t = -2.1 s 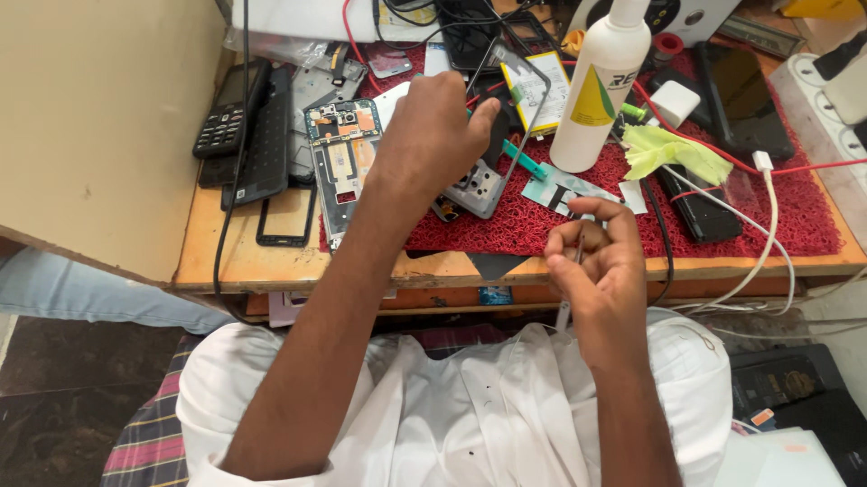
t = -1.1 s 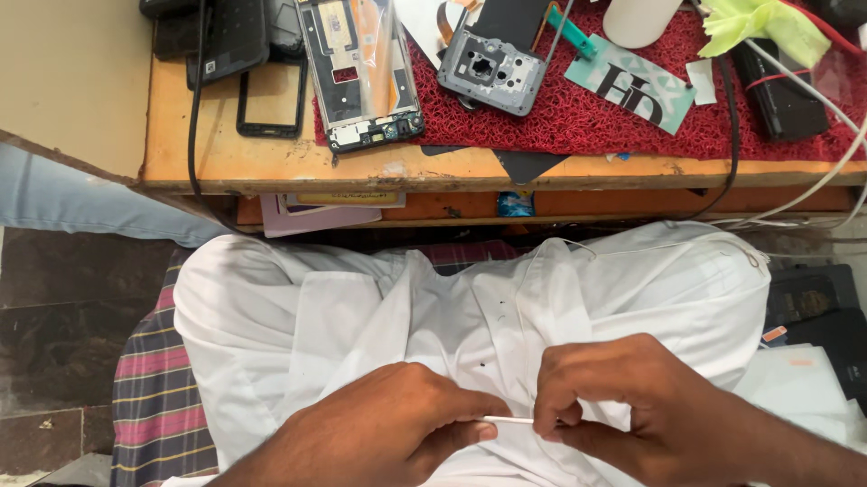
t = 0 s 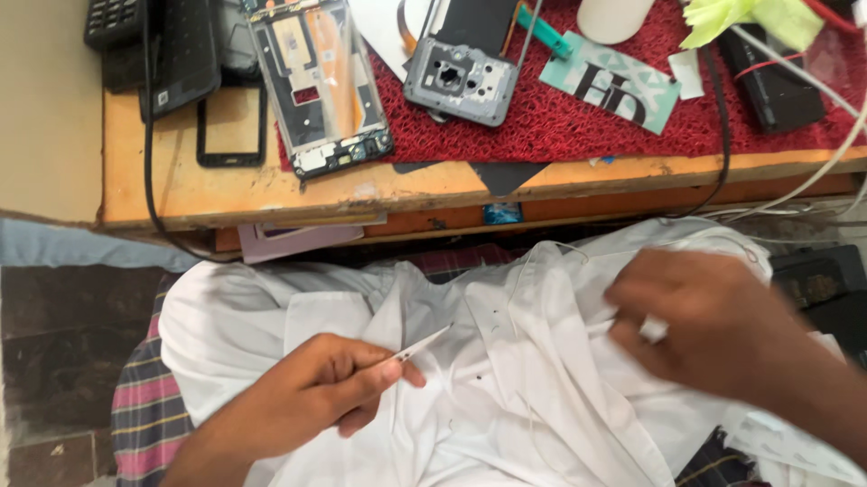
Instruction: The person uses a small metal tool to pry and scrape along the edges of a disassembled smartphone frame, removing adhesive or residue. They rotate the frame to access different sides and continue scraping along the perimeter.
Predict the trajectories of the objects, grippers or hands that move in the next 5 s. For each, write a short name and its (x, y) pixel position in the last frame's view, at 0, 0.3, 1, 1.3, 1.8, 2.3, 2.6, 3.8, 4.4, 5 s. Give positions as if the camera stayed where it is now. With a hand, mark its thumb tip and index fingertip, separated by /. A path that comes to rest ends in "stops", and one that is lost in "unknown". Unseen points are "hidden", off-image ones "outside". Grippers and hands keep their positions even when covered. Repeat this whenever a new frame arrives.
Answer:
metal tweezers: (404, 354) (477, 363) (480, 365) (480, 383) (469, 357) (569, 111) (553, 62) (533, 405) (524, 416) (526, 412)
gray phone frame with black sheet: (473, 35) (473, 35) (473, 35) (473, 35) (473, 35) (473, 35) (474, 14) (429, 283) (415, 285) (393, 285)
left hand: (408, 368)/(431, 395) (460, 372)/(477, 409) (459, 368)/(473, 421) (463, 384)/(470, 434) (446, 368)/(477, 394) (455, 225)/(457, 206) (439, 223)/(455, 217) (393, 211)/(467, 177) (376, 226)/(455, 171) (373, 247)/(455, 165)
right hand: (606, 324)/(605, 308) (565, 373)/(545, 334) (570, 370)/(550, 331) (553, 382)/(576, 370) (556, 320)/(562, 296) (529, 106)/(539, 136) (508, 59)/(516, 96) (522, 407)/(515, 364) (513, 424)/(497, 369) (520, 424)/(501, 368)

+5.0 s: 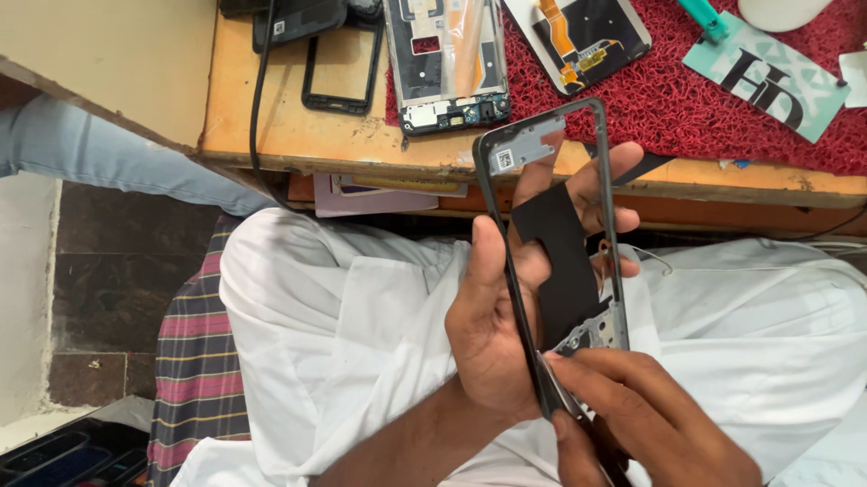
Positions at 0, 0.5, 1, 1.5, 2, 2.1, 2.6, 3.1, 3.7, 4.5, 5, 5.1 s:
metal tweezers: (576, 413) (584, 427) (586, 427) (585, 429) (581, 428) (587, 422) (580, 427) (574, 421) (583, 431) (597, 414) (627, 370) (624, 368)
gray phone frame with black sheet: (555, 257) (580, 261) (585, 262) (584, 260) (575, 247) (570, 244) (575, 244) (579, 243) (595, 250) (573, 245) (584, 266) (587, 268)
left hand: (471, 217)/(562, 144) (492, 204)/(594, 144) (495, 197)/(598, 163) (501, 216)/(597, 170) (482, 214)/(571, 157) (474, 212)/(561, 152) (483, 215)/(573, 157) (491, 214)/(577, 151) (508, 236)/(596, 175) (477, 228)/(553, 158) (495, 212)/(583, 168) (499, 211)/(585, 173)
right hand: (567, 423)/(556, 364) (575, 441)/(558, 378) (583, 447)/(562, 381) (573, 434)/(561, 386) (564, 421)/(561, 381) (571, 418)/(563, 379) (568, 428)/(555, 382) (556, 425)/(550, 382) (557, 425)/(556, 392) (570, 411)/(570, 373) (599, 386)/(591, 345) (600, 372)/(593, 336)

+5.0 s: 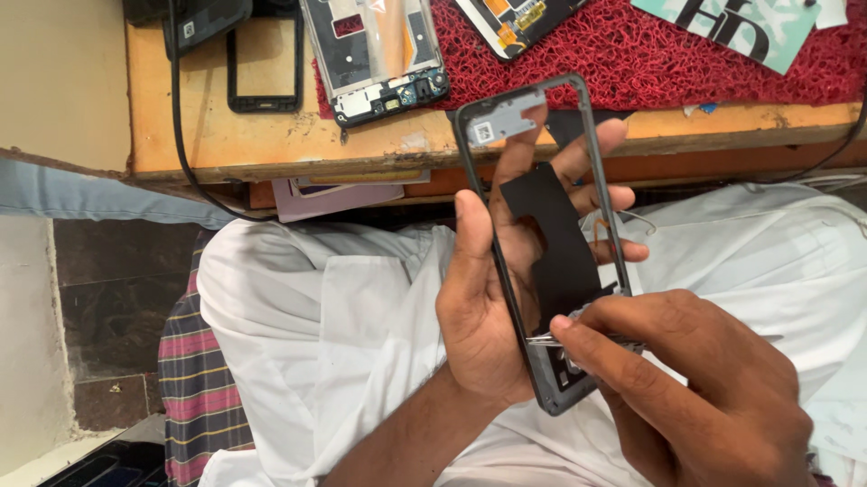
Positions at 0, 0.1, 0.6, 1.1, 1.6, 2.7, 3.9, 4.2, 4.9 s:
metal tweezers: (610, 344) (607, 342) (608, 363) (697, 374) (636, 339) (612, 346) (625, 325) stops
gray phone frame with black sheet: (547, 243) (552, 245) (509, 225) (521, 233) (562, 253) (562, 251) (575, 257) (578, 259) (571, 253)
left hand: (451, 197)/(541, 138) (457, 195)/(546, 142) (409, 245)/(487, 126) (414, 193)/(483, 130) (466, 187)/(554, 151) (478, 188)/(564, 156) (493, 186)/(576, 147) (497, 191)/(580, 156) (497, 189)/(576, 158)
right hand: (585, 362)/(569, 322) (585, 348)/(571, 313) (593, 373)/(582, 324) (664, 355)/(690, 336) (597, 373)/(568, 321) (587, 380)/(569, 336) (618, 368)/(591, 320) (628, 366)/(591, 314) (617, 354)/(587, 307)

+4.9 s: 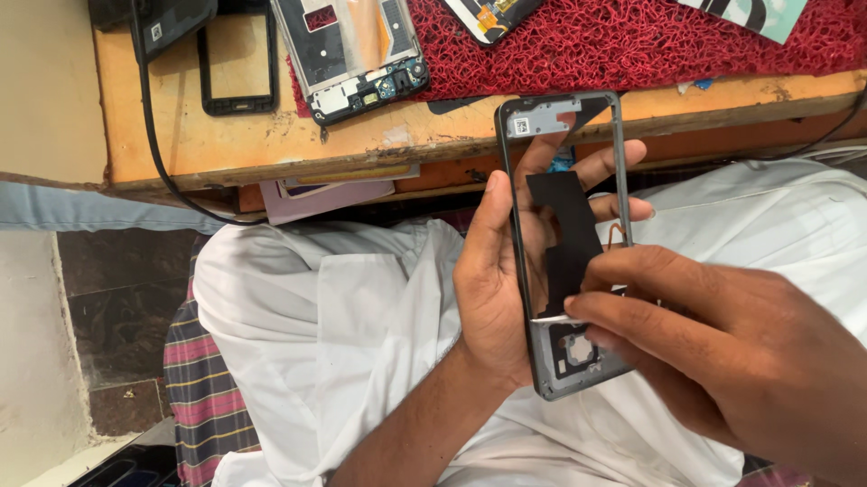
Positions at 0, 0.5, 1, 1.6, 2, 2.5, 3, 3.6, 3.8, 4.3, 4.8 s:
metal tweezers: (620, 311) (619, 321) (619, 316) (625, 315) (627, 307) (625, 323) (616, 316) (614, 326) (619, 325) (621, 319) (633, 417)
gray phone frame with black sheet: (568, 243) (570, 247) (573, 249) (571, 247) (569, 247) (572, 249) (568, 247) (567, 248) (569, 248) (577, 252) (528, 233)
left hand: (489, 181)/(568, 145) (488, 178)/(572, 141) (491, 176)/(576, 139) (491, 181)/(574, 146) (488, 177)/(570, 144) (489, 178)/(576, 143) (490, 183)/(572, 149) (484, 178)/(569, 144) (486, 181)/(574, 145) (493, 182)/(576, 148) (412, 228)/(478, 129)
right hand: (618, 344)/(586, 298) (610, 361)/(596, 312) (613, 362)/(594, 308) (623, 354)/(587, 307) (626, 348)/(583, 300) (625, 358)/(591, 308) (614, 355)/(585, 303) (616, 373)/(596, 335) (608, 363)/(592, 322) (619, 347)/(599, 307) (609, 391)/(619, 374)

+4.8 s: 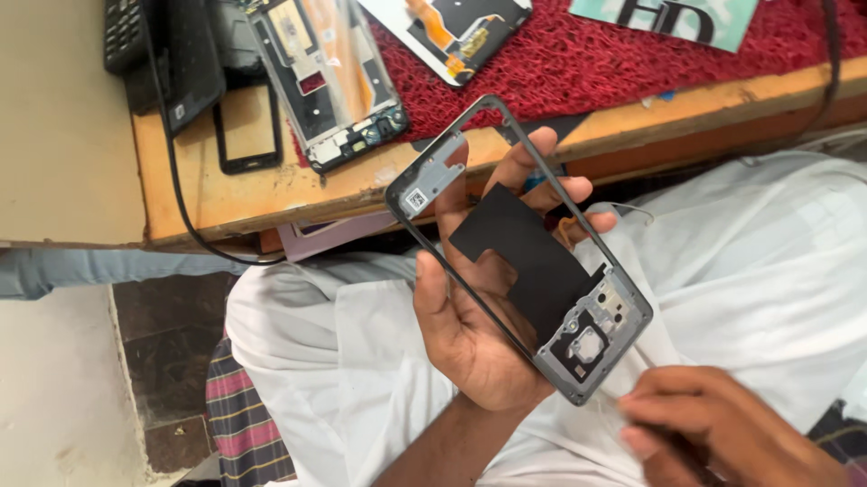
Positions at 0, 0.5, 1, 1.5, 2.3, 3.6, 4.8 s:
metal tweezers: (657, 427) (620, 433) (614, 439) (608, 437) (596, 419) (586, 412) (569, 390)
gray phone frame with black sheet: (520, 252) (520, 260) (507, 261) (508, 263) (481, 260) (463, 262) (436, 257)
left hand: (410, 257)/(465, 160) (415, 291)/(484, 189) (413, 319)/(460, 191) (415, 324)/(470, 178) (390, 319)/(426, 180) (404, 339)/(395, 184) (383, 344)/(358, 209)
right hand: (630, 401)/(638, 384) (578, 422)/(583, 402) (565, 423)/(573, 408) (558, 417)/(568, 408) (565, 420)/(563, 377) (568, 410)/(564, 378) (550, 397)/(555, 369)

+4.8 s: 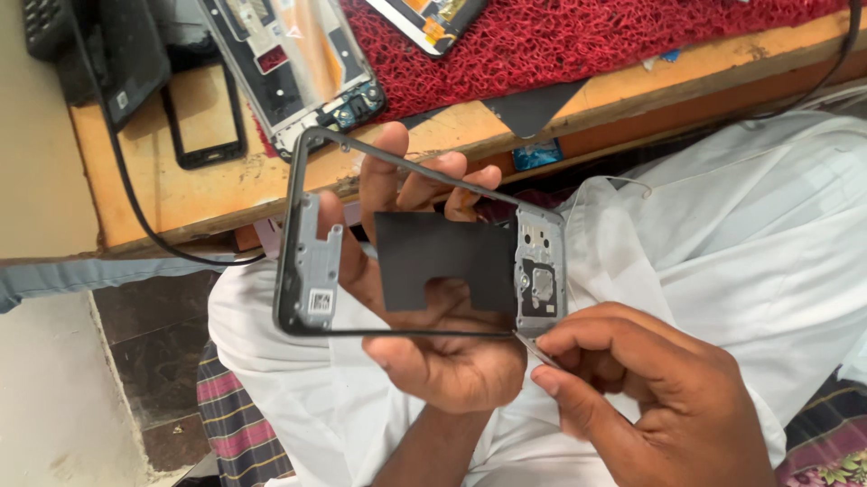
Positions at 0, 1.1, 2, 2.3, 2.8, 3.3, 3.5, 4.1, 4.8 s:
metal tweezers: (569, 375) (657, 127) (665, 111) (657, 109) (653, 81) (655, 78) (651, 73) (658, 102) (646, 117)
gray phone frame with black sheet: (423, 250) (489, 111) (496, 87) (494, 92) (493, 91) (492, 84) stops
left hand: (369, 352)/(334, 201) (498, 212)/(358, 154) (508, 196)/(375, 111) (499, 204)/(374, 109) (500, 201)/(376, 102) (499, 194)/(371, 94) (502, 194)/(370, 93) stops
right hand: (550, 383)/(553, 355) (633, 118)/(619, 89) (626, 106)/(622, 83) (607, 121)/(615, 96) (644, 95)/(636, 74) (643, 94)/(639, 63) (640, 90)/(636, 58) (616, 101)/(628, 83) (601, 104)/(619, 95)

